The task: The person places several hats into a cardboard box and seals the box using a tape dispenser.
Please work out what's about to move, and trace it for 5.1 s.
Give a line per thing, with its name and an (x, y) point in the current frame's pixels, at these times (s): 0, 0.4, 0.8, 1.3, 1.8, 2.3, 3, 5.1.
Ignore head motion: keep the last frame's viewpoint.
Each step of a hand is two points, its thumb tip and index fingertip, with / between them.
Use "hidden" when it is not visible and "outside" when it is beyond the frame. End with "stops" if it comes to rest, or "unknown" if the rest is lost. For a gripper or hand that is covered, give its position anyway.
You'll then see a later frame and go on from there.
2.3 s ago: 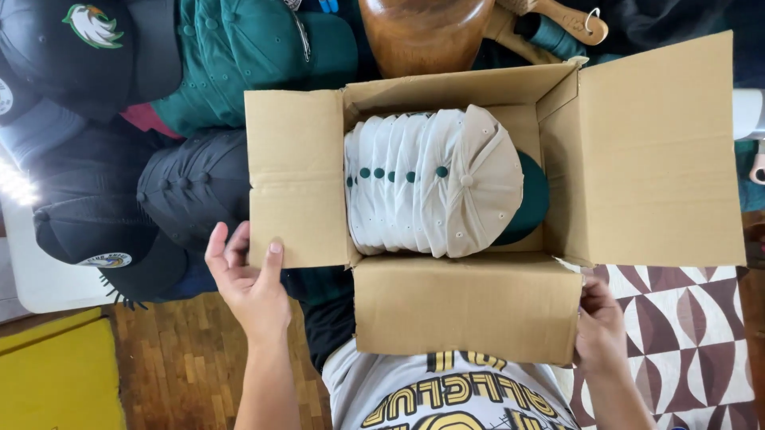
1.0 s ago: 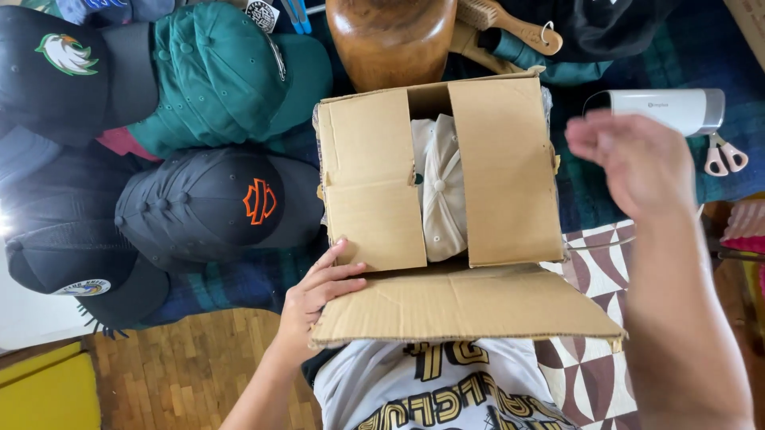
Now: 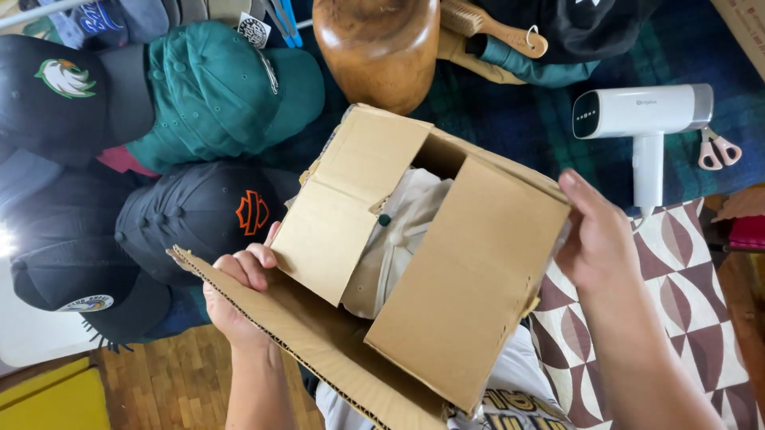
brown cardboard shipping box: (412, 257) (475, 227) (466, 197) (482, 195) (485, 202) (497, 203) (493, 208) (522, 191)
left hand: (230, 270)/(247, 294) (296, 169)/(314, 198) (396, 90)/(385, 95) (415, 102)/(407, 91) (491, 138)/(487, 92) (500, 138)/(491, 93) (503, 137)/(504, 104) (539, 174)/(515, 93)
right hand: (560, 177)/(567, 190) (631, 258)/(616, 250) (556, 265)/(562, 236) (558, 268)/(555, 249) (582, 278)/(556, 255) (542, 281)/(606, 227) (554, 297)/(582, 251) outside

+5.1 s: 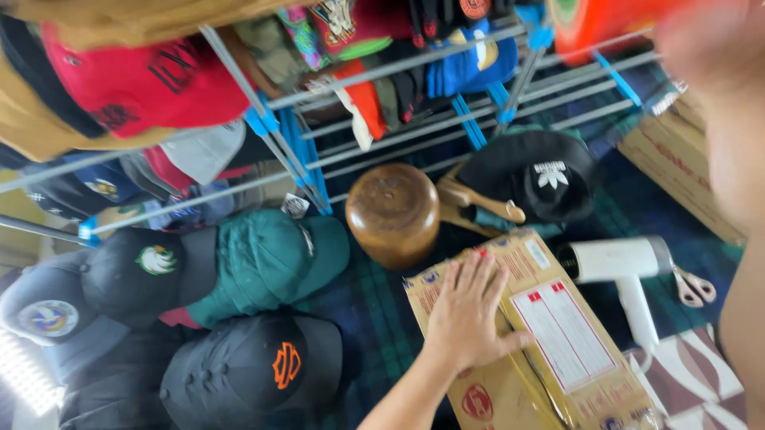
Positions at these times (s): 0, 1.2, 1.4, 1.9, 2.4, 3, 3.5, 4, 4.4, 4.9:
brown cardboard shipping box: (526, 340) (532, 361) (531, 363) (532, 360) stops
orange tape dispenser: (604, 24) (580, 385) (593, 382) (579, 380) (572, 374) (561, 366) (579, 383) (579, 381) (576, 377) (593, 408)
left hand: (537, 335)/(505, 263) (543, 328)/(524, 280) (539, 326)/(523, 283) (507, 311)/(493, 256) (535, 297)/(501, 323) (482, 200)/(481, 207) (479, 243)/(473, 253) (501, 256)/(498, 260) (538, 390)/(504, 291) (540, 376)/(522, 288)
right hand: (650, 166)/(672, 108) (585, 425)/(582, 394) (605, 424)/(596, 375) (589, 418)/(586, 387) (584, 415)/(584, 391) (580, 406)/(578, 407) (591, 418)/(588, 426) (588, 418)/(589, 425) (587, 412)/(587, 416) outside

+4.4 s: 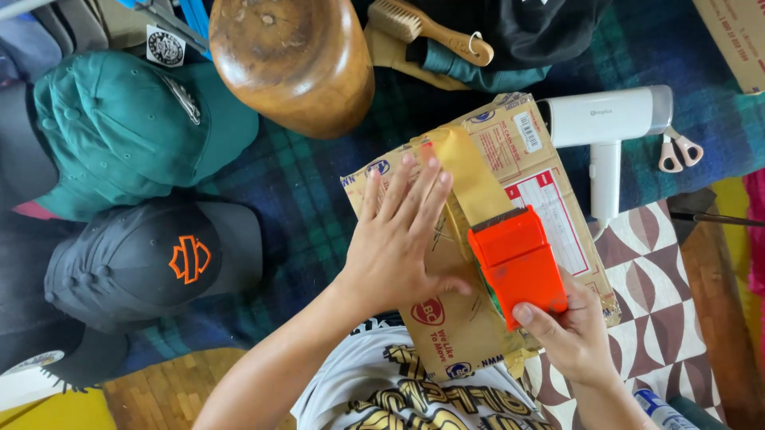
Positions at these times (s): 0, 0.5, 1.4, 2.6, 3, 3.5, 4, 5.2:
brown cardboard shipping box: (478, 236) (477, 241) (482, 241) (487, 241) (493, 241) (473, 226) (471, 207) (492, 250)
orange tape dispenser: (518, 265) (529, 294) (537, 320) (544, 407) (530, 383) (528, 377) stops
left hand: (472, 279)/(445, 166) (478, 263)/(471, 161) (478, 289)/(505, 189) (482, 287)/(509, 188) (491, 280)/(509, 187) (527, 348)/(580, 285) (523, 314)/(568, 257) (534, 197)/(498, 120)
right hand: (520, 304)/(521, 303) (534, 323)/(538, 329) (539, 346)/(540, 353) outside (527, 395)/(528, 397) (521, 386)/(523, 391) (526, 396)/(522, 397) (519, 379)/(516, 389)

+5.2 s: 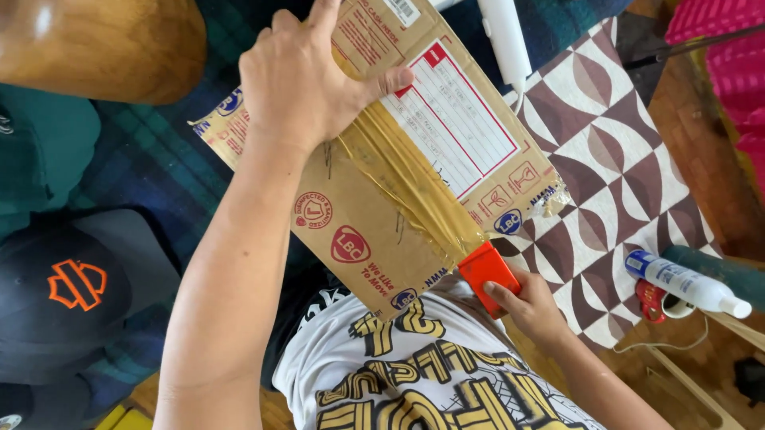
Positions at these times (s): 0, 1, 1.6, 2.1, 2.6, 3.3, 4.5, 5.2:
brown cardboard shipping box: (388, 155) (386, 154) (385, 146) (388, 136) (382, 142) (349, 155) (400, 149) (314, 139)
orange tape dispenser: (489, 277) (531, 234) (592, 205) (651, 178) (567, 136) (140, 243) (123, 178) (123, 178)
left hand: (411, 73)/outside (413, 68)/outside (395, 58)/outside (433, 179)/(401, 66) (323, 54)/(289, 1) (198, 249)/(95, 192) (262, 235)/(185, 167) (223, 243)/(199, 213)
right hand: (484, 284)/(486, 295) (518, 241)/(511, 241) (541, 201)/(541, 192) (635, 190)/(656, 188) (510, 203)/(550, 187) (282, 281)/(286, 204) (564, 93)/(561, 117) (405, 2)/(417, 20)

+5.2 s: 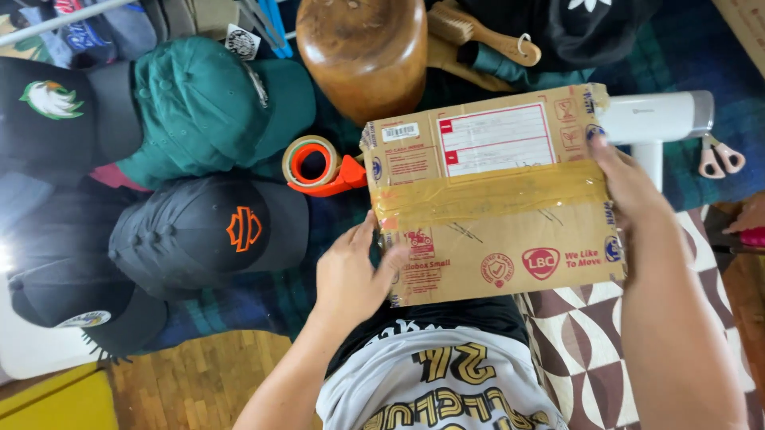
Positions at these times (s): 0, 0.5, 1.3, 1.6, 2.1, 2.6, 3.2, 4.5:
brown cardboard shipping box: (493, 197) (494, 193) (494, 193) (494, 193) (494, 193) (494, 193) (499, 197) (511, 197)
orange tape dispenser: (323, 168) (312, 164) (522, 256) (580, 274) (646, 250) (614, 395) (622, 371) (731, 247)
left hand: (396, 242)/(375, 214) (300, 185)/(312, 142) (517, 297)/(465, 171) (631, 173)/(542, 176) (661, 146)/(646, 159) (615, 58)/(600, 68) (595, 87)/(604, 63) (613, 118)/(601, 122)
right hand: (597, 136)/(585, 148) (627, 213)/(635, 172) (515, 297)/(521, 273) (577, 321)/(580, 314) (643, 302)/(627, 305) outside/(616, 426) (622, 400)/(632, 423) (667, 280)/(700, 275)

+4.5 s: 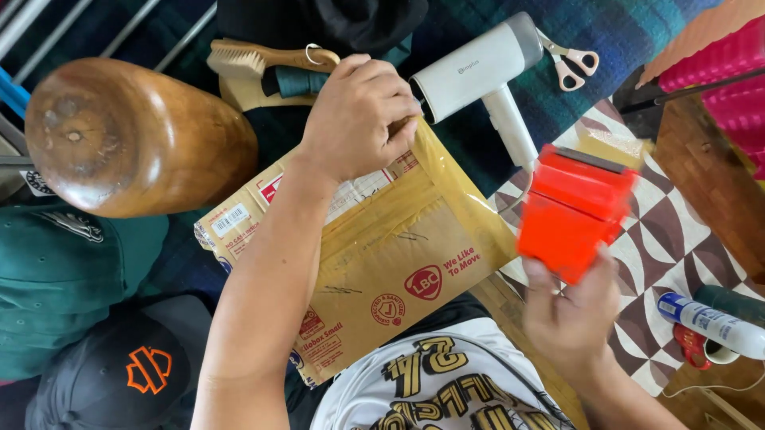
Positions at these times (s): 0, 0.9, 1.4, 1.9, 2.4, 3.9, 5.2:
brown cardboard shipping box: (359, 245) (356, 231) (350, 242) (349, 243) (320, 307) (322, 291) (342, 269)
orange tape dispenser: (576, 209) (532, 129) (594, 180) (367, 50) (543, 155) (506, 302) (527, 318)
left hand: (418, 115)/(413, 119) (474, 173)/(442, 162) (258, 298)/(211, 265) (355, 377)/(344, 313) (225, 413)/(204, 337) (477, 253)/(475, 256) (368, 114)/(359, 129)
right hand: (534, 264)/(565, 241) (514, 175)/(519, 165) (540, 221)/(563, 185) (358, 74)/(347, 34) (524, 200)/(518, 166) (518, 353)/(523, 346) (539, 349)/(526, 336)

